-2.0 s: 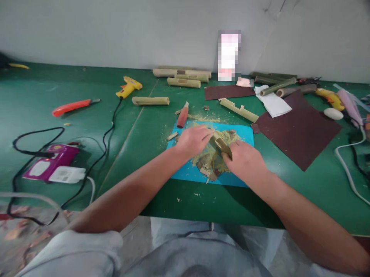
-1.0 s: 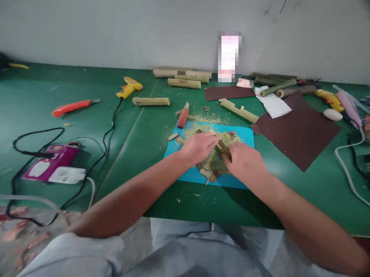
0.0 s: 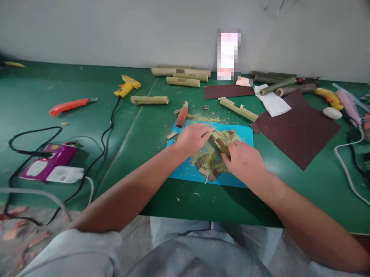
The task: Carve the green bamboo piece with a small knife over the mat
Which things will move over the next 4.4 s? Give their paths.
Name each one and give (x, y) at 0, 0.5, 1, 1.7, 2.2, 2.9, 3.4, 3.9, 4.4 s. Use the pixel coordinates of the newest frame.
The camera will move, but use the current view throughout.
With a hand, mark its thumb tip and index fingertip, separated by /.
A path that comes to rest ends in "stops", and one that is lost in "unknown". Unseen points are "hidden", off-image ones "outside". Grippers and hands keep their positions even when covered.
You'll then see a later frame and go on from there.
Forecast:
small folded piece of sandpaper: (204, 135) (203, 133) (204, 134) (205, 136) (207, 138) (205, 136) (206, 138) (205, 138) (208, 143)

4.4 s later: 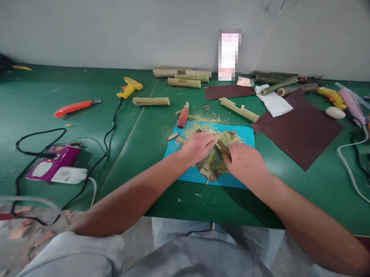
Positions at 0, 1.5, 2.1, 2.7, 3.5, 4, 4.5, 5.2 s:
small folded piece of sandpaper: (209, 142) (207, 140) (208, 140) (206, 138) (204, 136) (208, 142) (213, 148) (199, 136)
left hand: (213, 135)/(217, 136) (213, 136)/(217, 135) (213, 136)/(216, 135) (213, 136)/(217, 135) (211, 135)/(214, 135) (212, 136)/(216, 137) (215, 140)/(219, 140) (203, 135)/(210, 122)

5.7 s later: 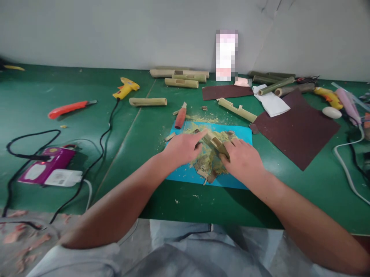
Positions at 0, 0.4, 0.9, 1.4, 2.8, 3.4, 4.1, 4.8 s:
small folded piece of sandpaper: (198, 145) (201, 149) (200, 146) (202, 148) (211, 149) (213, 153) (209, 148) (212, 148)
left hand: (199, 144)/(206, 130) (203, 147)/(213, 137) (201, 144)/(208, 131) (203, 146)/(213, 137) (215, 148)/(220, 144) (215, 149)/(221, 145) (213, 146)/(218, 141) (214, 146)/(218, 142)

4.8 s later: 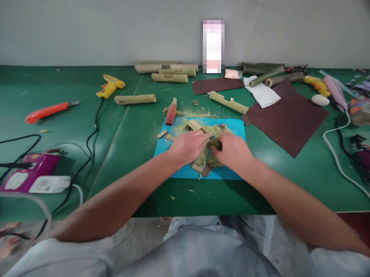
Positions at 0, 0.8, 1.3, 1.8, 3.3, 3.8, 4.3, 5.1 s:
small folded piece of sandpaper: (205, 142) (206, 145) (210, 142) (209, 141) (210, 148) (208, 140) (208, 139) (211, 145)

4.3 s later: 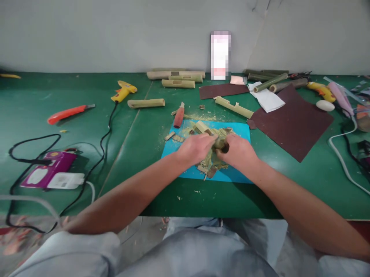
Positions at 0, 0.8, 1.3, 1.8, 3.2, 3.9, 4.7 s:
left hand: (214, 144)/(219, 141) (212, 146)/(218, 141) (212, 146)/(218, 141) (211, 145)/(217, 140) (214, 149)/(221, 144) (213, 147)/(219, 142) (210, 137)/(214, 137)
right hand: (220, 150)/(224, 148) (220, 149)/(223, 148) (219, 150)/(223, 148) (219, 149)/(222, 147) (219, 150)/(224, 149) (218, 150)/(223, 148) (217, 141)/(220, 147)

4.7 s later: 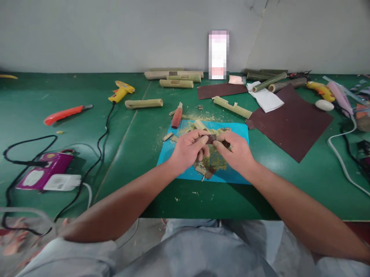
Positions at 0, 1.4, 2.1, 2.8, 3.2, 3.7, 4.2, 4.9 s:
small folded piece of sandpaper: (211, 138) (212, 140) (211, 141) (211, 141) (198, 139) (201, 141) (213, 141) (205, 144)
left hand: (208, 137)/(212, 137) (212, 142)/(210, 147) (210, 142)/(208, 153) (212, 147)/(210, 151) (205, 139)/(205, 145) (207, 139)/(213, 136) (212, 142)/(215, 140) (210, 142)/(214, 140)
right hand: (216, 142)/(219, 147) (215, 144)/(219, 145) (216, 142)/(218, 146) (215, 144)/(217, 149) (215, 143)/(220, 139) (215, 144)/(216, 138) (220, 140)/(216, 142) (216, 149)/(222, 151)

